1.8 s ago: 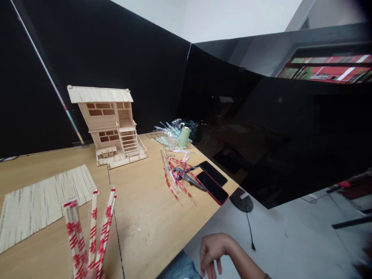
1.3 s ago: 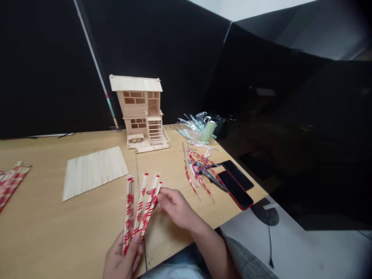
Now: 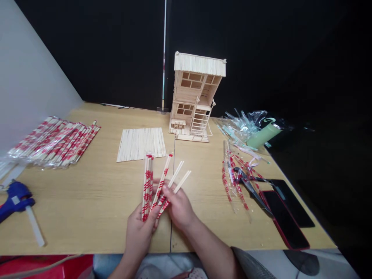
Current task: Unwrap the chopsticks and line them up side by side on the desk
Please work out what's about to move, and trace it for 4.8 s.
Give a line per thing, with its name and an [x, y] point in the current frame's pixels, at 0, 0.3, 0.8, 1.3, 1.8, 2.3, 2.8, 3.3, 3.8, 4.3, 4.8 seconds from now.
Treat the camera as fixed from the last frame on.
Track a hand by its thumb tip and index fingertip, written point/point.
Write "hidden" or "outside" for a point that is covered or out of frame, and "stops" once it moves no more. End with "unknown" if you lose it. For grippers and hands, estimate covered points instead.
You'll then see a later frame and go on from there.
bunch of red-printed chopstick sleeves: [156, 194] [163, 199] [162, 194] [168, 195] [166, 194] [161, 194] [163, 194] [166, 194] [168, 200] [170, 207] [168, 206]
bundle of bare wooden chopsticks: hidden hidden hidden hidden hidden hidden hidden [184, 183] [199, 178] [188, 183] [188, 183]
left hand: [160, 204]/[157, 212] [162, 212]/[159, 227] [165, 204]/[161, 217] [168, 204]/[164, 218] [162, 208]/[163, 208] [158, 206]/[160, 207] [159, 202]/[160, 206] [155, 205]/[153, 214] unknown
right hand: [164, 184]/[154, 187] [176, 170]/[170, 175] [167, 185]/[163, 190] [169, 183]/[169, 179] [172, 175]/[169, 181] [163, 190]/[161, 199] [173, 174]/[166, 180] [183, 169]/[180, 175] [200, 181]/[196, 181] [184, 187]/[176, 186] [173, 177]/[170, 187]

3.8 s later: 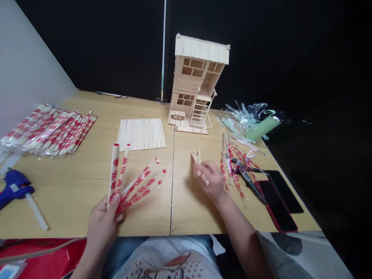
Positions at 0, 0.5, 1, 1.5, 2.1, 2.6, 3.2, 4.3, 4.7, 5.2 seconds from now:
bunch of red-printed chopstick sleeves: [168, 187] [170, 194] [168, 192] [164, 192] [149, 196] [163, 197] [192, 214] [145, 190] [133, 184] [133, 176]
bundle of bare wooden chopsticks: [199, 167] [182, 172] stops
small bunch of bare wooden chopsticks: hidden hidden hidden [172, 169] [218, 157] [200, 167] [209, 168] [209, 168] [209, 168] [197, 173]
right hand: [200, 169]/[196, 170] [184, 175]/[176, 175] [174, 165]/[170, 175] [149, 190]/[154, 198] [252, 149]/[238, 156] [205, 186]/[202, 185] [192, 174]/[179, 182] [215, 179]/[209, 176] [211, 184]/[212, 174] [196, 179]/[197, 167]

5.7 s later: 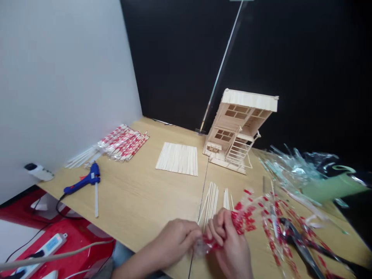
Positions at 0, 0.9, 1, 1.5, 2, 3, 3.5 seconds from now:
bunch of red-printed chopstick sleeves: [235, 222] [234, 219] [234, 218] [232, 215] [223, 205] [262, 211] [322, 261]
red-printed chopstick packet: hidden hidden hidden [127, 137] [203, 194] [210, 226] [162, 180]
left hand: [203, 231]/[199, 245] [137, 155]/[132, 153] [136, 155]/[130, 153] [134, 147]/[130, 147] [194, 210]/[192, 219] [194, 239]/[180, 257] [157, 201]/[151, 215]
right hand: [226, 208]/[219, 228] [221, 211]/[212, 227] [220, 211]/[213, 227] [219, 211]/[213, 226] [211, 200]/[204, 194] [242, 202]/[228, 201] [282, 229]/[280, 229]

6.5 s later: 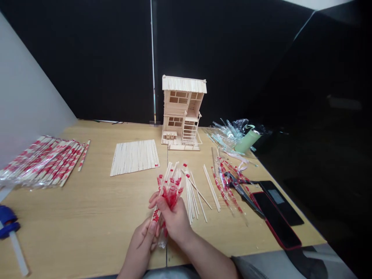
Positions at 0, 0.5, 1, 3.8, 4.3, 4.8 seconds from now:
bunch of red-printed chopstick sleeves: [171, 195] [218, 177] hidden [180, 193] [181, 193] [204, 188]
red-printed chopstick packet: [158, 208] [177, 209] [155, 191] hidden hidden hidden
two red-printed chopstick packets: hidden hidden hidden [152, 188] [161, 212] [171, 217]
left hand: [157, 219]/[155, 236] [161, 225]/[152, 245] [142, 216]/[136, 235] [145, 207]/[149, 217] [160, 227]/[157, 244] [166, 231]/[160, 250]
right hand: [159, 194]/[151, 207] [204, 175]/[199, 180] unknown

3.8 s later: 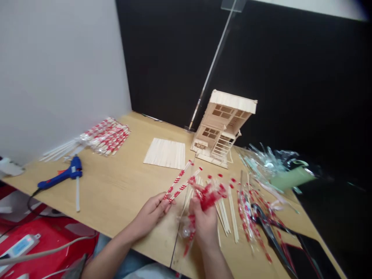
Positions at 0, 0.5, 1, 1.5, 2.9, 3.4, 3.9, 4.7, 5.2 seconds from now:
bunch of red-printed chopstick sleeves: [206, 200] [209, 200] [235, 205] [302, 216] [295, 211] [226, 185] [246, 195] [248, 206] [225, 205]
two red-printed chopstick packets: [179, 184] [185, 209] [193, 218] [167, 190] [193, 208] [155, 178] [194, 189] [219, 196] [212, 201]
left hand: [171, 199]/[170, 210] [181, 222]/[172, 237] [185, 228]/[174, 244] [158, 205]/[151, 218] [174, 221]/[163, 237] [155, 195]/[151, 206] [184, 194]/[185, 191] [209, 206]/[207, 206] [206, 206]/[202, 223]
right hand: [194, 195]/[190, 192] [193, 191]/[184, 198] [210, 198]/[205, 199] [283, 201]/[278, 209] [275, 201]/[263, 206] [217, 184]/[216, 187] [234, 198]/[232, 203] [244, 212]/[239, 204] [222, 203]/[211, 208]

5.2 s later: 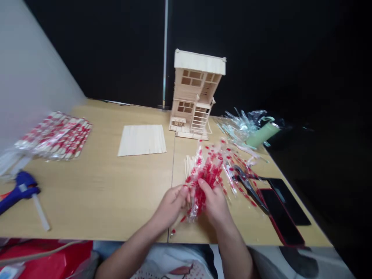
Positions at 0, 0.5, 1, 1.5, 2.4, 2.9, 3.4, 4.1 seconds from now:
bunch of red-printed chopstick sleeves: [205, 178] [204, 173] [204, 169] [204, 170] [186, 187] [199, 195] [184, 216] [195, 222]
small bunch of red-printed chopstick packets: hidden hidden hidden [71, 138] [156, 199] [176, 219] [165, 221] [169, 239]
left hand: [186, 185]/[186, 201] [176, 192]/[173, 201] [86, 144]/[76, 142] [89, 150]/[80, 150] [157, 217]/[159, 215] [174, 245]/[177, 251] [168, 243]/[162, 258] [174, 260]/[167, 269]
right hand: [201, 177]/[193, 184] [192, 167]/[190, 176] [194, 168]/[189, 180] [193, 169]/[187, 182] [175, 192]/[162, 190] [183, 195]/[176, 193] [169, 218]/[162, 222] [170, 225]/[161, 238]

